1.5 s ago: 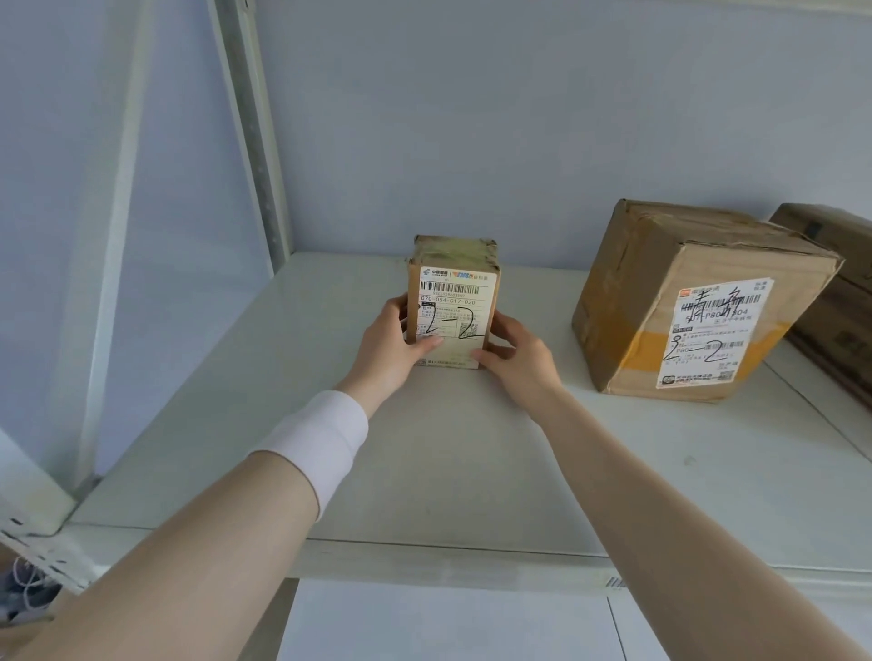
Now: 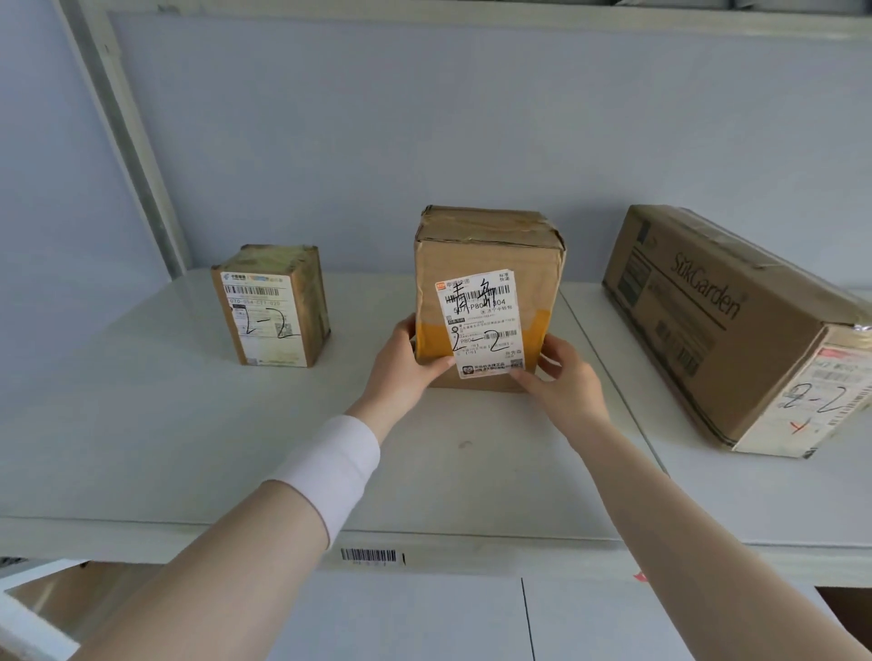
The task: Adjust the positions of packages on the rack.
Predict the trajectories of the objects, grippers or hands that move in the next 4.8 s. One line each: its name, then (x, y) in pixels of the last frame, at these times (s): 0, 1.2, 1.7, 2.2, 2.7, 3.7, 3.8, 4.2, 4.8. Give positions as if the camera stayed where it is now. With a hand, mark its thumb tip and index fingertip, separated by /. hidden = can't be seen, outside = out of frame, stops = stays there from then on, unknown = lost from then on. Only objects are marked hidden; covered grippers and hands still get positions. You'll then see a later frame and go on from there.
medium cardboard box with orange tape: (488, 298) (477, 290) (477, 290) (477, 290) (477, 290) (477, 290) (477, 290) (475, 284) (507, 317)
long SiaGarden cardboard box: (743, 327) (743, 327) (743, 327) (686, 307) (686, 303) (706, 301) stops
left hand: (452, 355)/(423, 317) (495, 399)/(437, 358) (761, 439)/(678, 372) (721, 389)/(685, 345) (725, 385)/(678, 339) (497, 356)/(418, 312) (466, 342)/(385, 303) (453, 325)/(429, 300) (477, 362)/(449, 332)
right hand: (509, 368)/(541, 333) (616, 411)/(630, 355) (822, 427)/(854, 374) (758, 391)/(769, 339) (762, 389)/(780, 334) (565, 374)/(603, 326) (526, 356)/(571, 315) (493, 342)/(516, 310) (535, 384)/(552, 346)

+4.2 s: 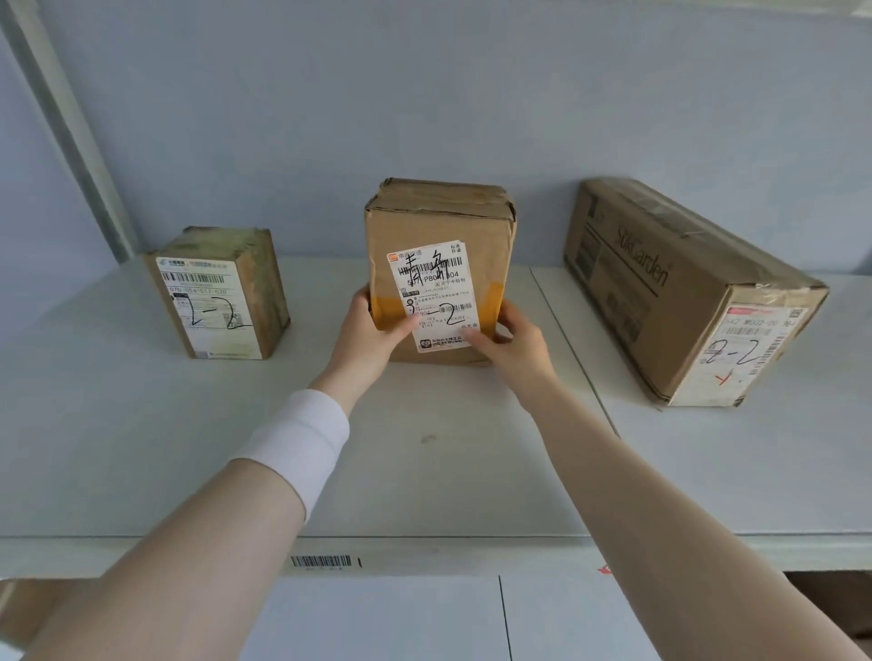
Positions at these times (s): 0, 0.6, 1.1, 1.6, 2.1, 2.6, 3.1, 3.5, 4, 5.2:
small cardboard box with greenish tape: (218, 293) (218, 293) (218, 293) (218, 293) (218, 293) (262, 295) (264, 306) (274, 333) (296, 324) (301, 295)
medium cardboard box with orange tape: (440, 270) (472, 305) (473, 305) (481, 301) stops
left hand: (418, 314)/(393, 288) (439, 354)/(412, 322) (441, 357)/(409, 323) (373, 375)/(309, 313) (181, 343)/(112, 291) (214, 341)/(195, 294) (197, 356)/(190, 316) (185, 400)/(181, 354) (185, 387)/(179, 339) unknown
right hand: (460, 332)/(485, 297) (501, 376)/(520, 335) (502, 381)/(525, 339) (495, 395)/(580, 331) (237, 384)/(310, 311) (240, 342)/(288, 295) (229, 357)/(272, 310) (222, 402)/(270, 350) (229, 391)/(271, 344) unknown

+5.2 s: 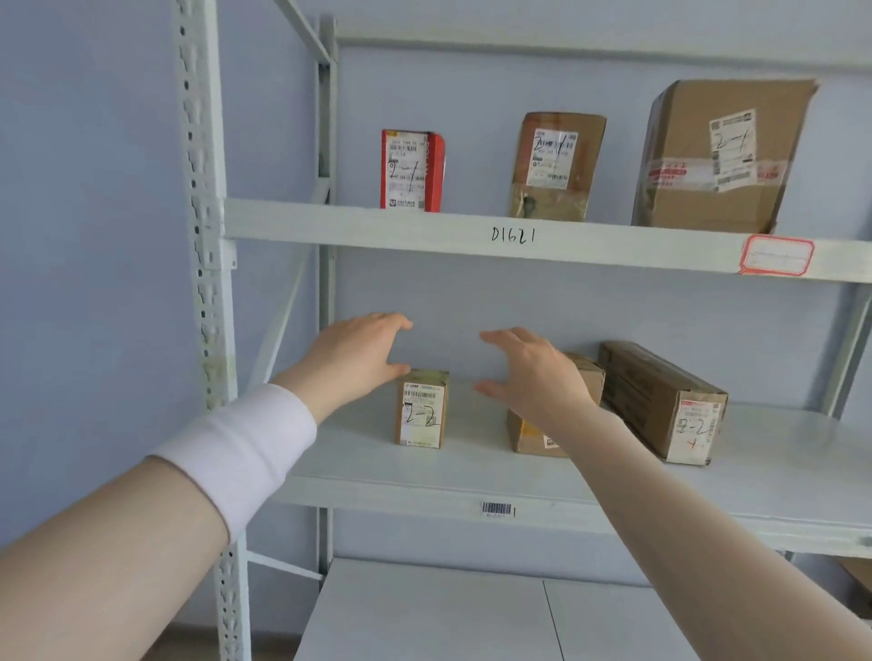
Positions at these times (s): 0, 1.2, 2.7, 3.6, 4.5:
left hand: (411, 358)/(413, 313) (419, 157)/(408, 122) (393, 191)/(395, 177) (416, 135)/(396, 121) (526, 178)/(514, 171)
right hand: (474, 377)/(479, 323) (456, 158)/(480, 127) (429, 198)/(432, 188) (495, 163)/(504, 146) (588, 195)/(588, 180)

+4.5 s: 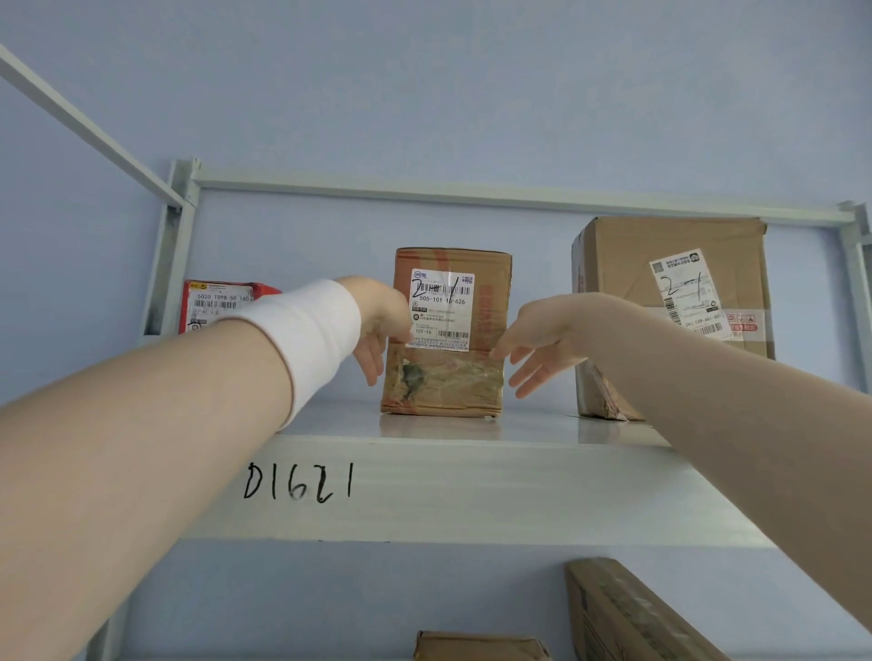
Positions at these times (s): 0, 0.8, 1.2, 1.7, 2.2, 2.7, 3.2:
large cardboard box with red-and-white tape: (674, 313) (674, 313) (674, 313) (674, 313) (674, 313) (674, 313) (655, 325)
left hand: (403, 336)/(391, 326) (396, 345)/(390, 340) (396, 351)/(384, 333) (523, 322)/(476, 289) (660, 353)/(592, 319) (659, 367)/(591, 341) (625, 370)/(592, 357)
right hand: (500, 361)/(501, 338) (487, 377)/(471, 354) (484, 371)/(505, 346) (595, 363)/(598, 320) (788, 368)/(770, 334) (750, 374)/(751, 352) (716, 386)/(737, 367)

